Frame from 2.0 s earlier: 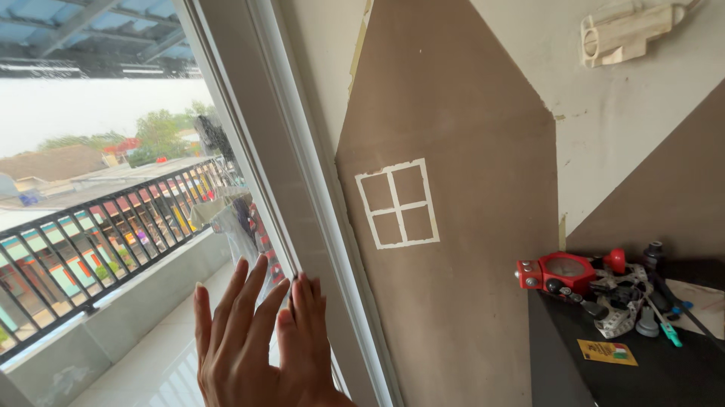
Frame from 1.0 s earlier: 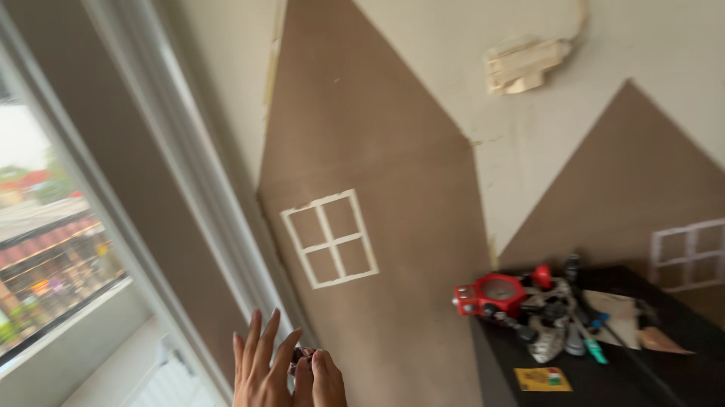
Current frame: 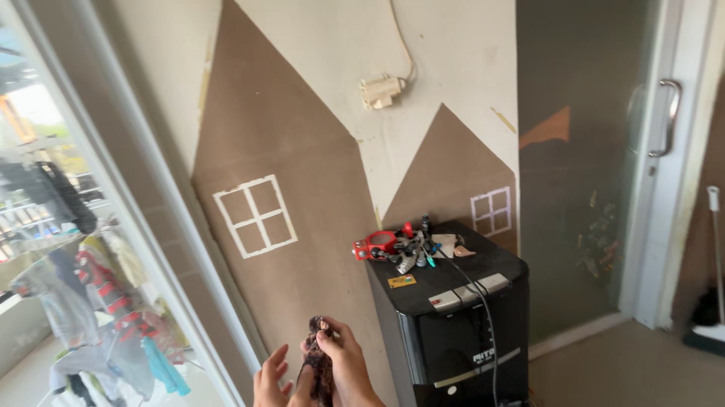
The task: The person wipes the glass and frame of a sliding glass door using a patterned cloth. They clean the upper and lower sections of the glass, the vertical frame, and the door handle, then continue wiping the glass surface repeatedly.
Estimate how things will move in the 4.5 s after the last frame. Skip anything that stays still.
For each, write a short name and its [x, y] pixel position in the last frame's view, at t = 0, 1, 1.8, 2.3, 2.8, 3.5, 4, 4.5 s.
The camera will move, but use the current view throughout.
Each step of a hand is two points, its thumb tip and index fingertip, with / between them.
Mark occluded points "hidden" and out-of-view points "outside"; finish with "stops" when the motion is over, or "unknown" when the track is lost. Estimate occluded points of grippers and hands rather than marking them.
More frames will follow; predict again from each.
brown patterned cloth: [318, 360] [246, 380] [166, 299] [164, 322] [198, 323] outside outside outside
left hand: [308, 372]/[283, 352] [215, 365]/[223, 373] [162, 331]/[156, 324] [169, 331]/[160, 322] [189, 338]/[178, 324] outside outside outside
right hand: [323, 335]/[321, 323] [267, 356]/[265, 330] [165, 300]/[160, 279] [151, 335]/[144, 316] [200, 336]/[200, 307] outside/[280, 344] outside/[284, 393] outside

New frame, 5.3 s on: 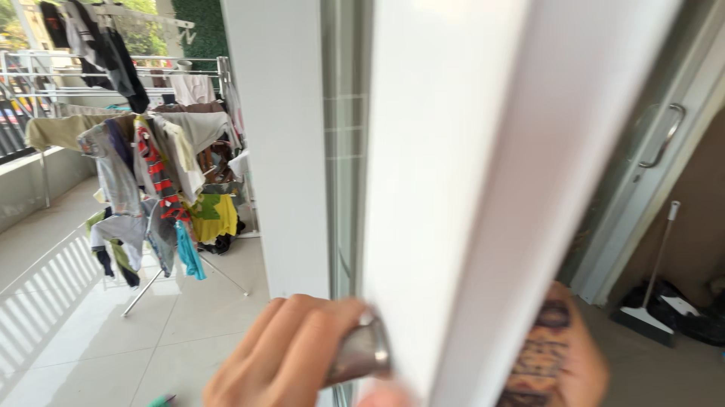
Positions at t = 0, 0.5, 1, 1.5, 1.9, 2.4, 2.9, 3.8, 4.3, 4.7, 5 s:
brown patterned cloth: [539, 356] [515, 379] [498, 384] [470, 361] outside outside [315, 151] [331, 255] [365, 327] outside [376, 122]
white-framed glass door with steel handle: [397, 226] [380, 231] [377, 225] [371, 213] [407, 205] [388, 228] [395, 228] [394, 233] [394, 241] [400, 239] [403, 234]
left hand: [398, 349]/[356, 303] [346, 326]/[330, 358] [323, 324]/[315, 357] [283, 321]/[283, 352] [310, 339]/[295, 374] [263, 345]/[273, 378] [269, 347]/[290, 363] [279, 355]/[305, 339] [270, 355]/[307, 339] [282, 357]/[318, 332] [291, 356]/[321, 332]
right hand: [483, 306]/[473, 280] [483, 300]/[468, 290] [512, 291]/[487, 294] [475, 305]/[452, 296] outside/[633, 344] outside unknown

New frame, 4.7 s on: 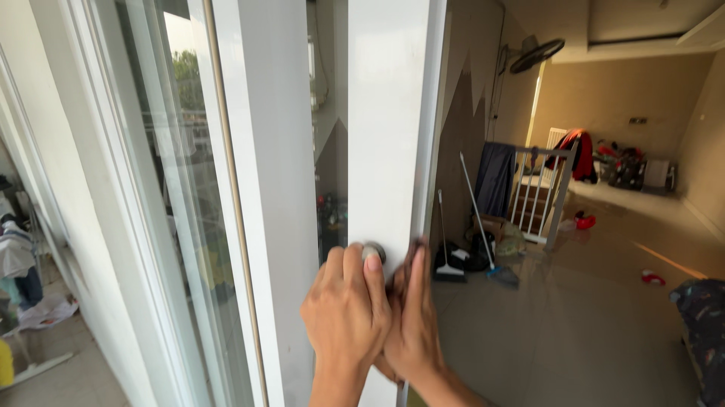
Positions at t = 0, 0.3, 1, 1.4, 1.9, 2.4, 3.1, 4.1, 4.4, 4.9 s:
brown patterned cloth: [399, 296] [397, 147] [401, 316] [397, 110] [404, 250] [404, 226] [420, 316] [299, 334] [296, 328] [280, 341]
white-framed glass door with steel handle: [346, 220] [345, 215] [347, 222] [345, 205] [345, 207] [335, 219] [334, 224] [343, 245] [337, 243] [339, 237]
left hand: [370, 253]/[364, 252] [371, 254]/[363, 253] [368, 251]/[364, 256] [366, 257]/[364, 255] [368, 259]/[366, 253] [372, 271]/[363, 258] [337, 316]/[331, 264] [278, 329]/[286, 337] [279, 330]/[282, 342] [271, 323]/[278, 339]
right hand: [392, 291]/[426, 250] [409, 113]/[450, 55] [390, 314]/[421, 270] [407, 73]/[455, 14] [393, 262]/[427, 215] [407, 220]/[440, 167] [426, 309]/[463, 266] [329, 346]/[312, 342] [323, 344]/[308, 333] [328, 350]/[312, 342]

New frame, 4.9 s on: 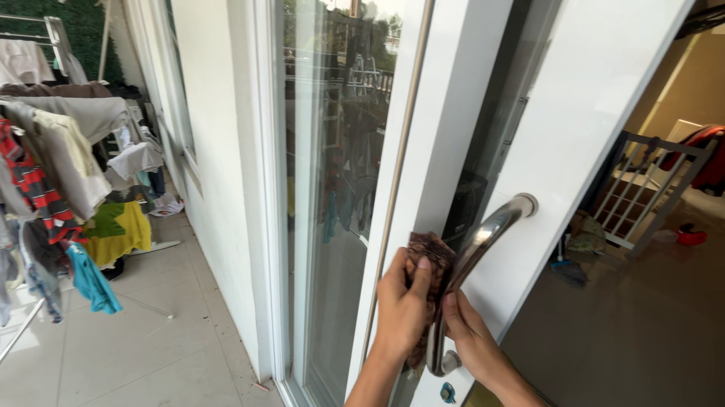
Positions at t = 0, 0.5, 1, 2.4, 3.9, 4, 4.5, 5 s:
brown patterned cloth: [429, 277] [438, 265] [468, 277] [507, 342] outside outside outside outside
white-framed glass door with steel handle: [476, 203] [471, 206] [480, 214] [491, 227] [672, 268] [699, 272] outside outside
left hand: [425, 261]/[426, 275] [445, 261]/[440, 272] [479, 274]/[469, 265] [535, 324]/[520, 331] outside outside outside outside
right hand: [451, 295]/[430, 286] [450, 291]/[426, 305] [444, 306]/[432, 325] [481, 374]/[457, 399] outside outside unknown

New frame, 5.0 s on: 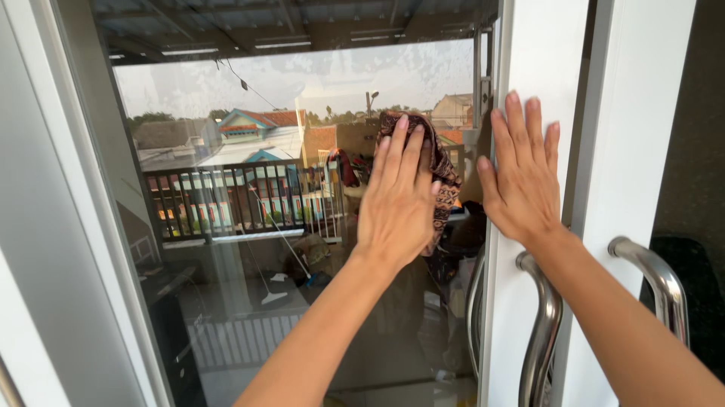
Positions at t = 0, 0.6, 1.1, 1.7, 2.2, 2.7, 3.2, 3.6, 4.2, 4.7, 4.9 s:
brown patterned cloth: [419, 181] [332, 137] [294, 131] [198, 162] [348, 135] [339, 148] [213, 169] [448, 170] [180, 195] [376, 168] [458, 182]
white-framed glass door with steel handle: [312, 237] [324, 219] stops
left hand: [441, 180]/[419, 141] [369, 130]/[344, 79] [334, 105]/[297, 63] [232, 146]/[195, 102] [389, 126]/[370, 76] [372, 138]/[353, 93] [249, 141]/[204, 104] [491, 171]/[489, 121] [211, 170]/[170, 126] [416, 159]/[391, 111] [495, 175]/[490, 123]
right hand: [488, 160]/[500, 108] [487, 167]/[498, 119] [481, 167]/[497, 118] [493, 167]/[497, 125] [501, 160]/[506, 116] [504, 168]/[508, 124] [505, 164]/[507, 121] [503, 164]/[507, 118] [503, 166]/[504, 121] [509, 161]/[508, 115] [509, 166]/[509, 118]

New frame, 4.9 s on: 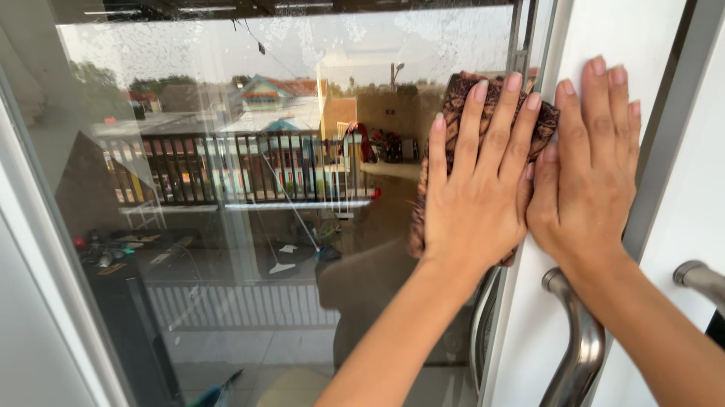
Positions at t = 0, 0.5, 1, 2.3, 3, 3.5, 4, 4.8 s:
brown patterned cloth: [481, 164] [150, 190] [292, 152] [383, 112] [114, 139] [385, 94] [321, 115] [472, 84]
left hand: [533, 157]/[535, 84] [194, 168]/[148, 111] [345, 138]/[311, 70] [433, 108]/[414, 35] [161, 116]/[109, 55] [441, 88]/[423, 14] [369, 108]/[349, 43] [537, 81]/outside
right hand: [553, 147]/[563, 79] [557, 153]/[566, 93] [544, 141]/[554, 77] [563, 142]/[578, 80] [574, 148]/[588, 90] [575, 145]/[591, 83] [579, 149]/[594, 91] [582, 141]/[600, 78]

